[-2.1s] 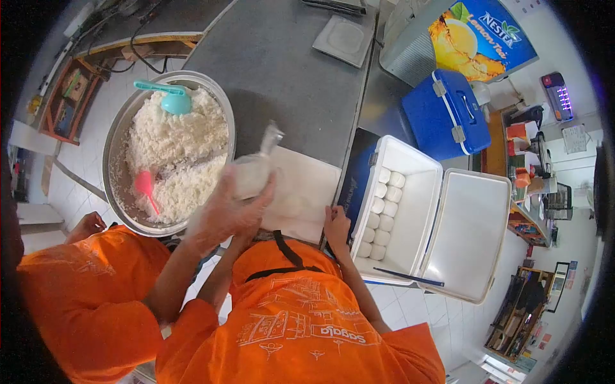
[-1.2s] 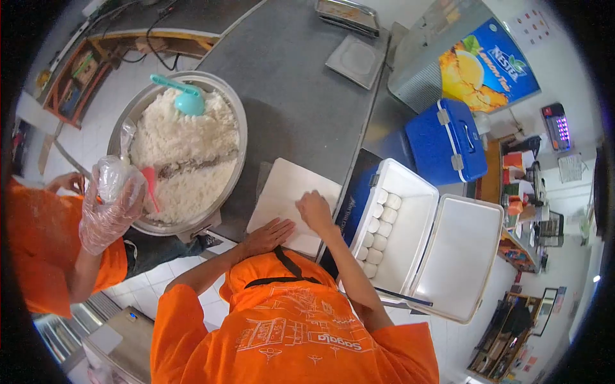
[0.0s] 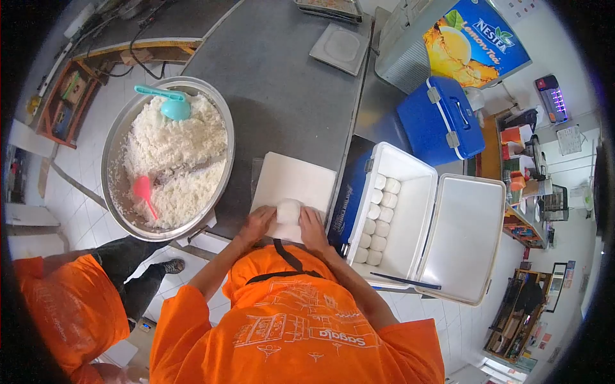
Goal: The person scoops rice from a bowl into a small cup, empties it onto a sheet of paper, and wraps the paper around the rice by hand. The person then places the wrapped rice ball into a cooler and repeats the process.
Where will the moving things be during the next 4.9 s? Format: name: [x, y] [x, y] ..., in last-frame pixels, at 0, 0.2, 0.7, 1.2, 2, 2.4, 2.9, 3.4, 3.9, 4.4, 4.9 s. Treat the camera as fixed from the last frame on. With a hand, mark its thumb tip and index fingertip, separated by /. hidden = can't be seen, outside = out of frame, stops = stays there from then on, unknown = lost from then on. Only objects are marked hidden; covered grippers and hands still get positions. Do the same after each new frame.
white paper wrapper with rice ball: [288, 212] [289, 212] [287, 214] [297, 211] [380, 237] [362, 192] [354, 190] hidden hidden hidden hidden
white paper wrapper with rice ball: [298, 180] [298, 180] [298, 180] [298, 180] [298, 180] [298, 180] [298, 180] [298, 180] [285, 197] [290, 198] [291, 200]
left hand: [275, 217]/[276, 208] [271, 218]/[275, 206] [277, 210]/[278, 204] [281, 207]/[287, 198] [305, 223]/[303, 217] [270, 239]/[278, 224] [266, 234]/[272, 227] [265, 231]/[267, 225] stops
right hand: [301, 218]/[302, 210] [305, 220]/[304, 215] [302, 212]/[298, 206] [295, 213]/[295, 203] [358, 238]/[369, 230] [356, 195]/[359, 189] [351, 192]/[352, 189] [370, 199]/[373, 197] [275, 244]/[275, 233] [209, 373]/[216, 368] [216, 372]/[226, 366]

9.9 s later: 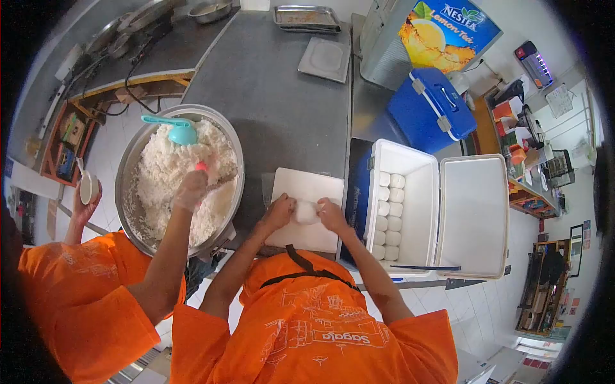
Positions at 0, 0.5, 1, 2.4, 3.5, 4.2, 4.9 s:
white paper wrapper with rice ball: [306, 212] [300, 214] [314, 208] [363, 208] [370, 206] [370, 206] hidden
white paper wrapper with rice ball: [308, 190] [308, 190] [308, 190] [308, 190] [306, 203] stops
left hand: [291, 209]/[295, 198] [293, 210]/[298, 197] [303, 200]/[305, 189] [297, 247]/[297, 212] [287, 239]/[287, 237] [286, 242]/[285, 240] [282, 240]/[282, 235]
right hand: [318, 210]/[317, 206] [314, 209]/[312, 204] [310, 202]/[307, 197] [363, 207]/[361, 205] [319, 241]/[321, 232] [314, 238]/[315, 237] [314, 242]/[316, 236]

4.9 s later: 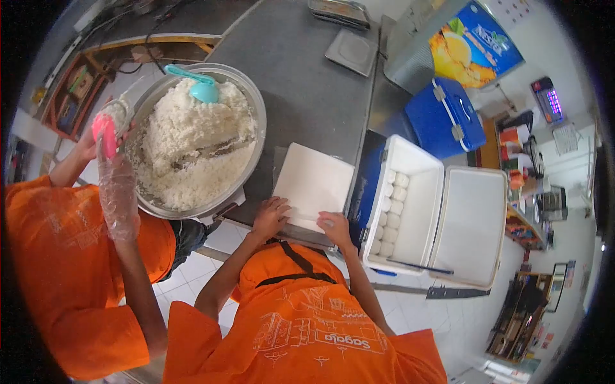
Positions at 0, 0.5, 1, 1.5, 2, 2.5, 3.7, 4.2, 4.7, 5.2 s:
left hand: [287, 216]/[288, 211] [287, 212]/[286, 210] [286, 213]/[284, 210] [284, 214]/[280, 211] [283, 214]/[279, 211] [283, 215]/[281, 211] [280, 215]/[280, 212] [277, 214]/[278, 207] [315, 203]/[330, 197] [283, 188]/[278, 195]
right hand: [319, 223]/[321, 218] [321, 222]/[320, 217] [322, 220]/[321, 214] [322, 218]/[321, 214] [322, 218]/[321, 214] [323, 220]/[324, 215] [326, 219]/[326, 215] [327, 220]/[326, 213] [326, 226]/[327, 220] [344, 201]/[343, 209]

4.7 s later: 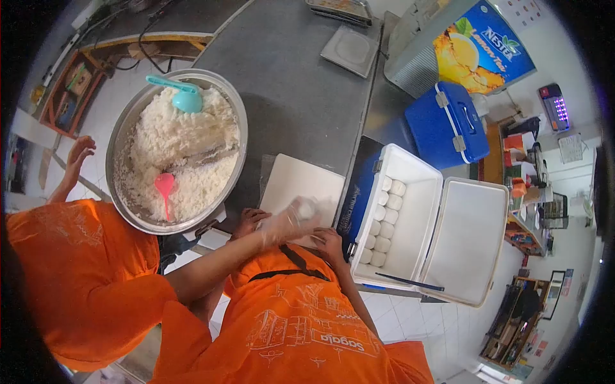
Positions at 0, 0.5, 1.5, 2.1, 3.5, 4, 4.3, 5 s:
white paper wrapper with rice ball: [303, 197] [302, 200] [298, 203] [296, 200] [294, 207] [297, 202] [297, 206] [309, 199]
left hand: [300, 219]/[316, 212] [269, 200]/[264, 207] [295, 223]/[303, 208] [296, 220]/[299, 202] [280, 216]/[282, 207] [284, 197]/[288, 187] [286, 197]/[290, 188] [300, 196]/[300, 188]
right hand: [312, 239]/[314, 233] [332, 214]/[332, 221] [337, 213]/[342, 213] [307, 184]/[305, 176] [308, 215]/[308, 206] [311, 200]/[312, 192] [303, 208]/[303, 201] [298, 203]/[314, 185]

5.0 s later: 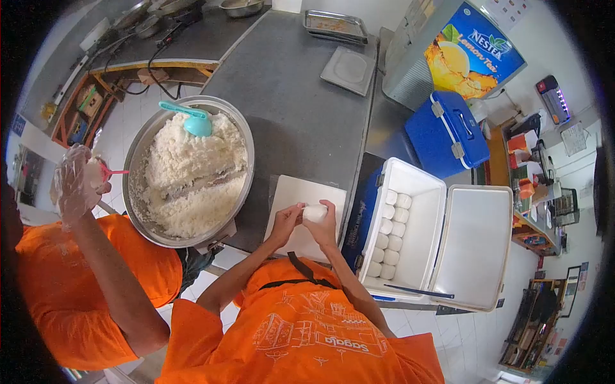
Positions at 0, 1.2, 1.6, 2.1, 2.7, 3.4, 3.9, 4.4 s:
white paper wrapper with rice ball: [314, 214] [370, 235] [369, 235] hidden hidden hidden hidden hidden
white paper sheet: [307, 197] [307, 197] [307, 197] [307, 197] [304, 210] [306, 210] [306, 211] [303, 215]
left hand: [306, 212]/[306, 205] [284, 252]/[293, 244] [285, 250]/[293, 244] [281, 249]/[287, 235] [281, 246]/[285, 235] [280, 245]/[280, 243] [280, 245]/[282, 242] [273, 247]/[275, 246]
right hand: [304, 218]/[319, 201] [368, 243]/[365, 242] [369, 236]/[367, 235] [346, 233]/[349, 227] [302, 253]/[305, 242] [305, 238]/[310, 235] [304, 240]/[309, 236] [311, 243]/[314, 238]

